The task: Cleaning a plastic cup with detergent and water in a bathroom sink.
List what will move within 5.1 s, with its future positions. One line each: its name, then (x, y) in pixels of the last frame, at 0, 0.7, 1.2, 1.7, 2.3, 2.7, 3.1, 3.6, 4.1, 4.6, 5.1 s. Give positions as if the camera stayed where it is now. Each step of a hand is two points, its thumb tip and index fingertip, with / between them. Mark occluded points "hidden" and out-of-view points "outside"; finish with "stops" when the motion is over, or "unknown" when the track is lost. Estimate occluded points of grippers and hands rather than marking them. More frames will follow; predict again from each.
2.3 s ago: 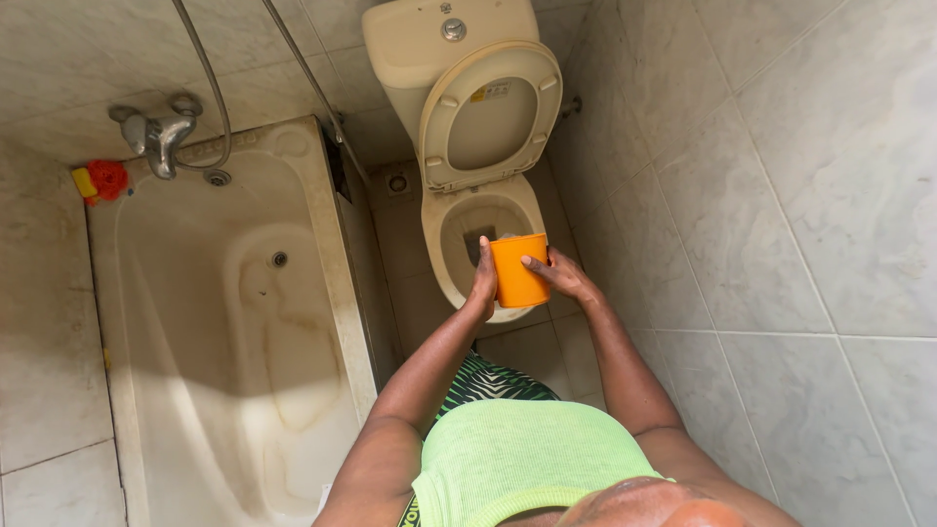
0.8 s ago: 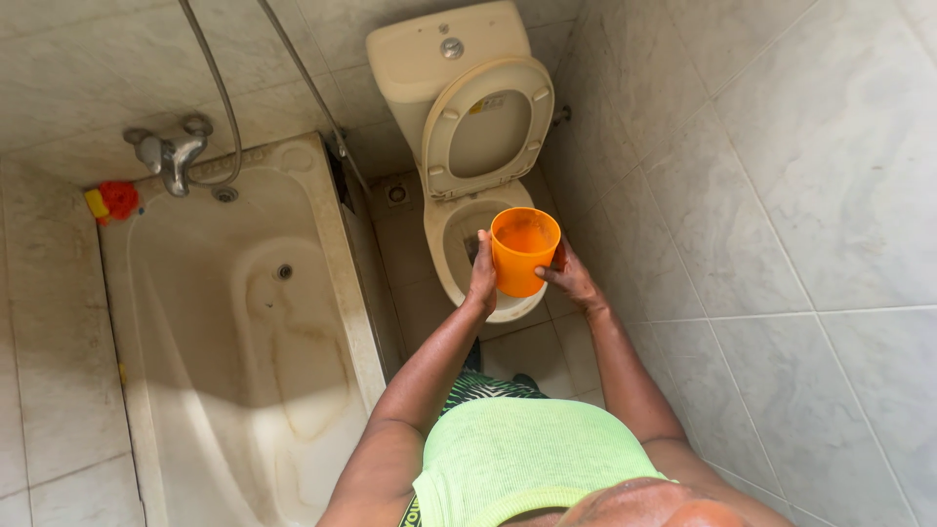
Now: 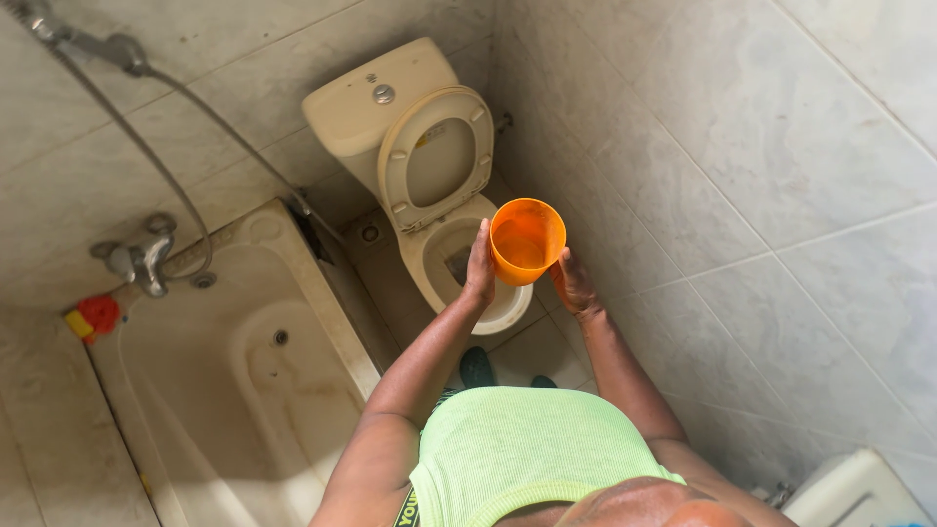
orange plastic cup: (527, 242) (586, 239) (659, 243) (755, 268) (896, 371) (905, 420) (883, 393) outside outside outside outside
left hand: (482, 224)/(509, 219) (543, 215)/(566, 213) (613, 214)/(635, 213) (715, 227)/(738, 232) (860, 312)/(874, 326) (883, 355)/(895, 378) (861, 332)/(870, 357) outside outside outside outside
right hand: (565, 249)/(539, 227) (627, 256)/(604, 223) (704, 265)/(682, 235) (804, 298)/(778, 265) outside/(932, 378) outside/(934, 432) outside/(907, 406) outside outside outside outside

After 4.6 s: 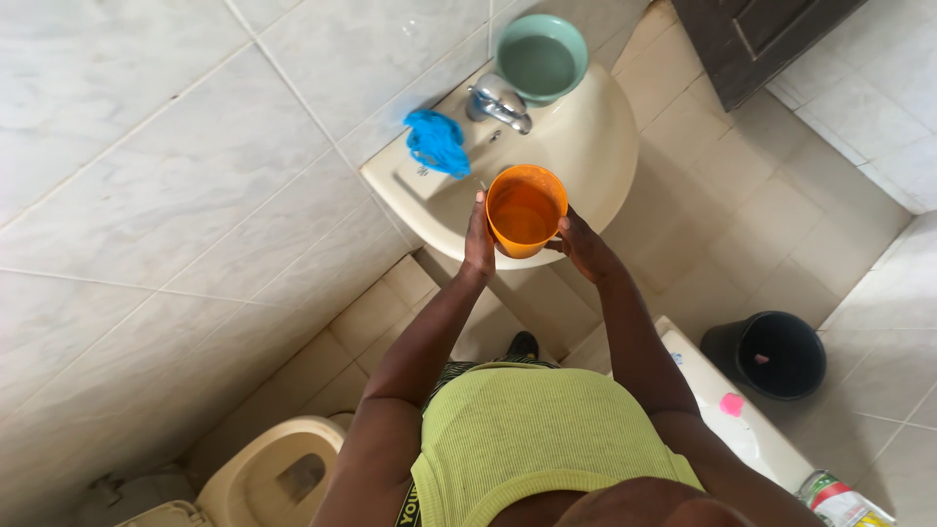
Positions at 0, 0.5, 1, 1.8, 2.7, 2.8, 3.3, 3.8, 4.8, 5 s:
orange plastic cup: (527, 211) (557, 178) (560, 132) (563, 120) (515, 131) (511, 128) (486, 143) (475, 164) stops
left hand: (476, 195)/(502, 187) (507, 161)/(530, 158) (514, 111)/(542, 112) (520, 92)/(542, 91) (468, 112)/(488, 110) (461, 110)/(487, 108) (442, 128)/(451, 131) (446, 150)/(442, 154) stops
right hand: (565, 218)/(545, 195) (594, 179)/(566, 167) (588, 139)/(570, 123) (590, 126)/(579, 105) (543, 131)/(526, 112) (539, 127)/(519, 110) (499, 139)/(490, 111) (483, 173)/(479, 131) (481, 174)/(473, 131) (474, 178)/(468, 136)

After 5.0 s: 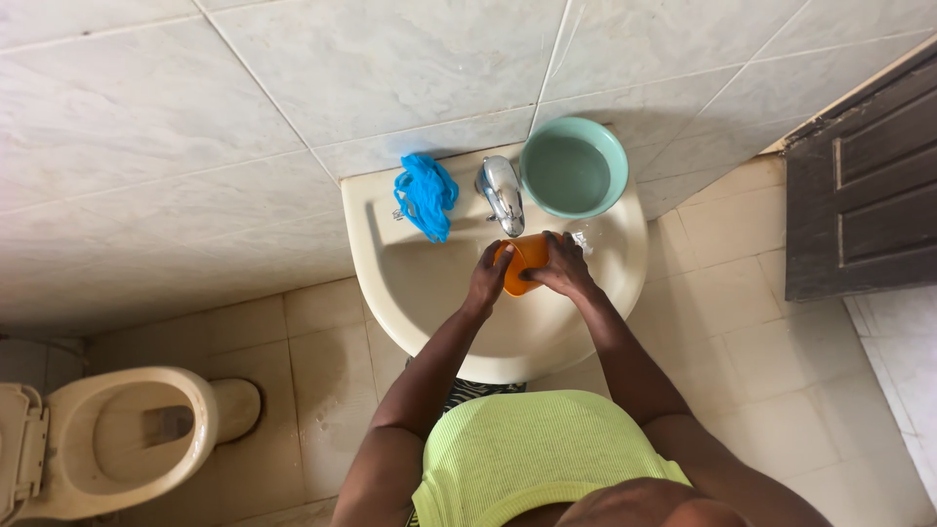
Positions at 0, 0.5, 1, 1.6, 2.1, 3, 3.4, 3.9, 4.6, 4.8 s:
orange plastic cup: (524, 265) (534, 253) (533, 253) (482, 284) (483, 288) (498, 281) (499, 284) (487, 278) (427, 313) (386, 335)
left hand: (510, 247)/(503, 242) (501, 246)/(492, 243) (497, 247)/(490, 244) (481, 248)/(477, 244) (458, 250)/(455, 244) (447, 274)/(466, 262) (450, 280)/(464, 267) (434, 281)/(452, 264) (372, 331)/(393, 304) (331, 361)/(348, 331)
right hand: (522, 279)/(544, 237) (521, 273)/(548, 230) (519, 273)/(544, 230) (483, 287)/(491, 252) (497, 273)/(491, 271) (531, 270)/(510, 270) (537, 265)/(510, 259) (525, 263)/(506, 251) (456, 288)/(433, 284) (416, 307)/(395, 308)

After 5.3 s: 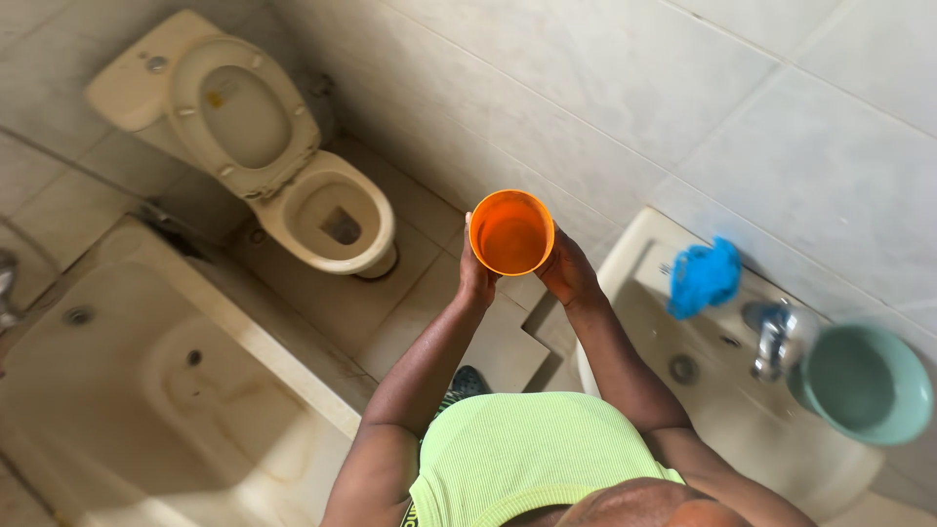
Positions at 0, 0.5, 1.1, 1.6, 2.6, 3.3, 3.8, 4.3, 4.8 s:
orange plastic cup: (512, 233) (439, 212) (389, 211) (366, 206) (321, 170) (326, 185) (328, 185) (328, 191) (341, 195)
left hand: (467, 217)/(496, 222) (389, 209)/(419, 213) (341, 219)/(372, 215) (317, 218)/(350, 217) (276, 183)/(310, 187) (286, 182)/(318, 183) (290, 189)/(322, 185) (301, 199)/(319, 196) (309, 195)/(332, 201)
right hand: (552, 225)/(532, 220) (473, 195)/(455, 195) (419, 186)/(402, 189) (394, 180)/(376, 187) (344, 143)/(332, 151) (339, 154)/(319, 164) (329, 194)/(322, 161) (325, 188)/(324, 166) (333, 179)/(343, 186)

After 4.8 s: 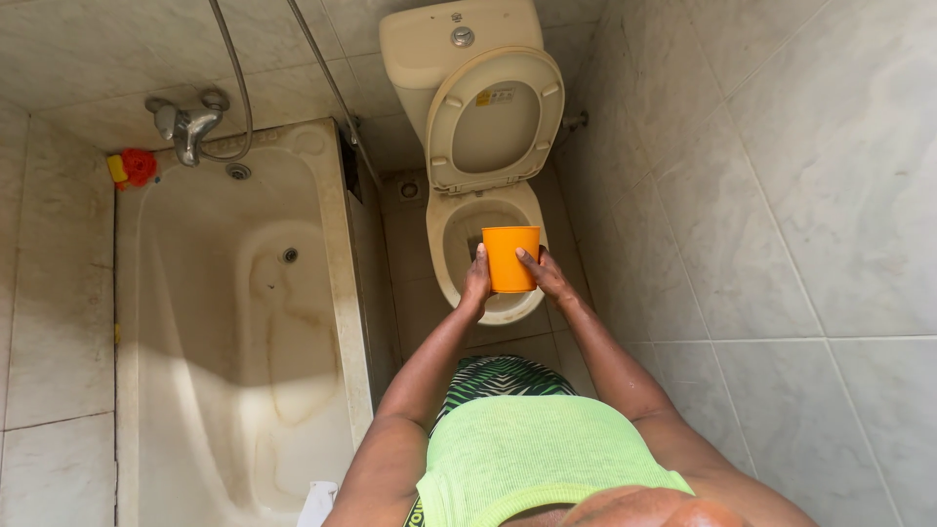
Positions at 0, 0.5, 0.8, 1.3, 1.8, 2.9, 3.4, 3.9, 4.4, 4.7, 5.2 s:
orange plastic cup: (511, 259) (511, 261) (514, 261) (516, 268) (503, 297) (613, 352) (599, 249) (606, 187) (670, 209) (740, 256) (870, 414)
left hand: (479, 245)/(493, 252) (489, 246)/(497, 270) (493, 243)/(496, 270) (496, 254)/(495, 277) (465, 288)/(480, 276) (557, 312)/(591, 309) (553, 211)/(584, 228) (567, 145)/(599, 171) (634, 161)/(665, 185) (710, 197)/(731, 228) (852, 339)/(862, 374)
right hand: (518, 249)/(517, 249) (521, 241)/(517, 259) (523, 234)/(513, 261) (528, 243)/(515, 263) (509, 311)/(507, 280) (648, 418)/(636, 341) (653, 280)/(613, 235) (648, 214)/(622, 182) (710, 244)/(690, 215) (786, 303)/(765, 263) (928, 503)/(891, 426)

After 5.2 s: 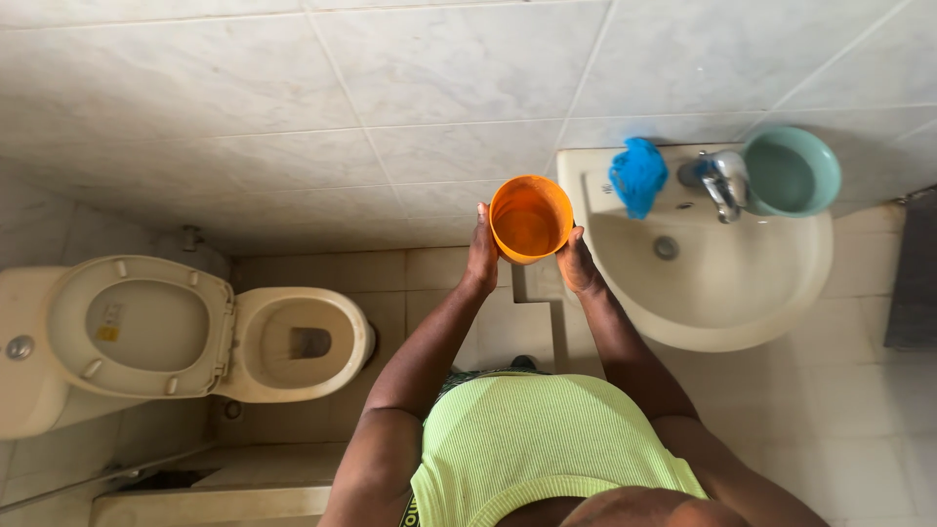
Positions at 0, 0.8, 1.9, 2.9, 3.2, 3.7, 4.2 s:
orange plastic cup: (530, 220) (632, 202) (839, 292) outside outside outside outside
left hand: (479, 206)/(508, 204) (589, 170)/(611, 179) (820, 231)/(828, 259) outside outside outside outside
right hand: (582, 230)/(544, 207) (683, 225)/(647, 196) (884, 349)/(850, 303) outside outside outside outside

